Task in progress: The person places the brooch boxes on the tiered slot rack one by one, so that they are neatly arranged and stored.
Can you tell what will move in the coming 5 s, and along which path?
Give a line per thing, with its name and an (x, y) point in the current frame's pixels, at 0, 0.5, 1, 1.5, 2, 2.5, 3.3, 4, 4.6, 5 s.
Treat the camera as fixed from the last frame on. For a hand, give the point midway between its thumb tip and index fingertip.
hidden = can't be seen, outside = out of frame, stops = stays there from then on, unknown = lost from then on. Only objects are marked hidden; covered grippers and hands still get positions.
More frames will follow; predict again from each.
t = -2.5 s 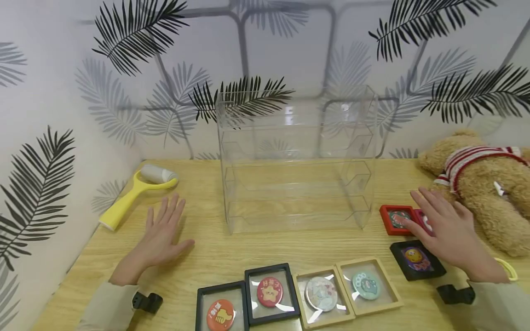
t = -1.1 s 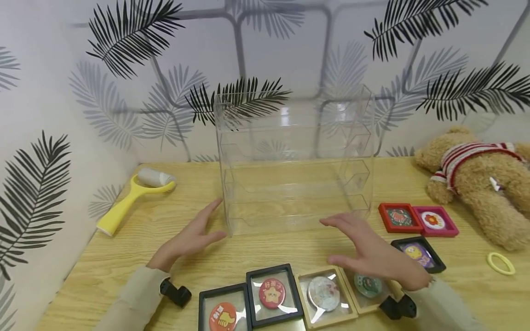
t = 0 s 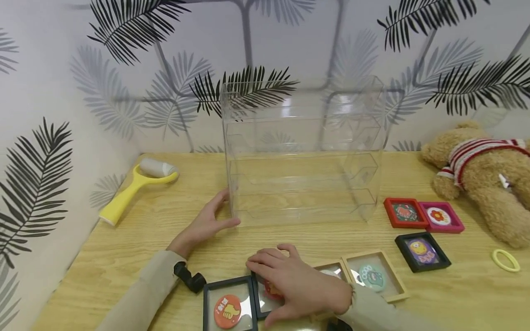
black box with orange thumbs-up brooch: (228, 311) (228, 311) (227, 316) (229, 309) (236, 291) (266, 237) (268, 101) (266, 81) (263, 94) (262, 93)
right hand: (255, 284) (243, 293) (240, 298) (243, 288) (253, 259) (266, 206) (290, 92) (285, 74) (281, 80) (298, 92)

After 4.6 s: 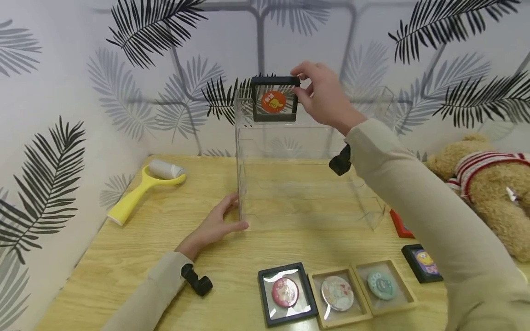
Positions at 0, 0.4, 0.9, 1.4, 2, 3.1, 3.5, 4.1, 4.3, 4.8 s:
black box with red star brooch: (286, 293) (286, 293) (286, 293) (286, 293) (286, 293) (286, 292) (284, 285) (281, 269) (282, 264) (308, 222)
right hand: (294, 87) (310, 100) (310, 153) (310, 204) (303, 253) (295, 279) (292, 271) (296, 248) (297, 236) (320, 198)

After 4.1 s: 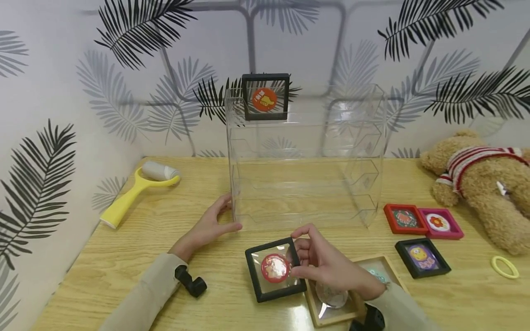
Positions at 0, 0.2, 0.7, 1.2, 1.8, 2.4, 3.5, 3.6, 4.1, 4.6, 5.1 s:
black box with red star brooch: (275, 268) (276, 263) (301, 219) (331, 110) (336, 80) (332, 97) stops
right hand: (290, 247) (291, 235) (313, 196) (355, 104) (355, 72) (359, 81) (356, 174) (355, 182) (342, 216) (339, 259) (339, 276)

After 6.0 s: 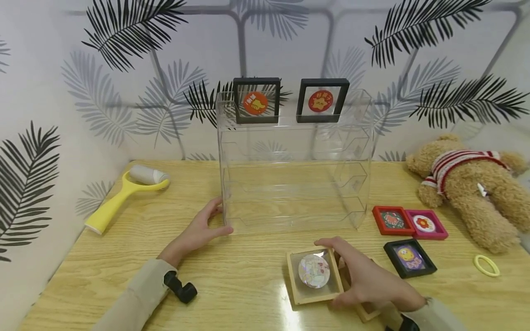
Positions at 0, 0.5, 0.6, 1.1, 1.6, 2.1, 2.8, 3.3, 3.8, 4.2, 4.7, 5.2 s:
tan box with white patterned brooch: (314, 272) (310, 267) (306, 266) (291, 235) (283, 165) (274, 132) (262, 142) (270, 150) (270, 150) (263, 143) stops
right hand: (319, 263) (316, 241) (315, 237) (305, 211) (301, 158) (291, 126) (277, 134) (297, 152) (283, 151) (279, 134) (283, 137) (311, 179)

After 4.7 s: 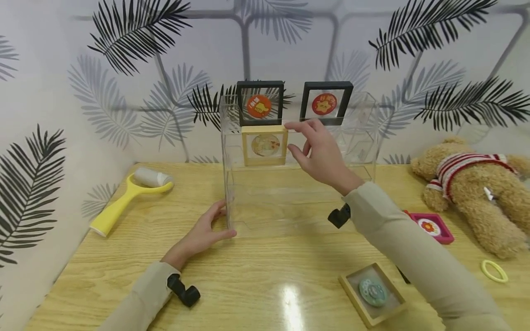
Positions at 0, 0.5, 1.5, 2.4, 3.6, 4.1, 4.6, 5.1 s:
tan box with teal brooch: (373, 292) (373, 292) (373, 292) (369, 289) (333, 269) (337, 221) (325, 141) (328, 144)
right hand: (286, 139) (315, 182) (363, 268) (370, 275) (341, 243) (340, 192) (341, 138) (340, 134)

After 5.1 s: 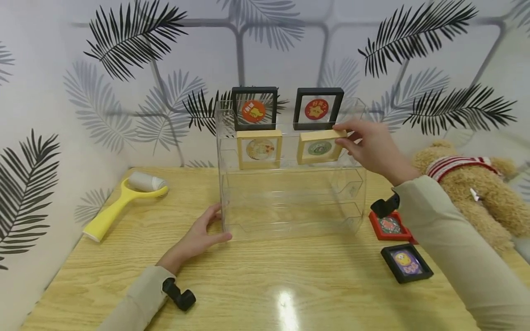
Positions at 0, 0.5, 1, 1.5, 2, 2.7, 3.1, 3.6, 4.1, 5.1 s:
red box with dark floral brooch: (390, 224) (390, 224) (390, 224) (390, 224) (390, 224) (389, 224) (384, 215) (390, 204) (368, 223) (285, 180)
right hand: (332, 138) (332, 136) (364, 140) (377, 179) (384, 212) (382, 220) (378, 209) (384, 203) (370, 210) (295, 175)

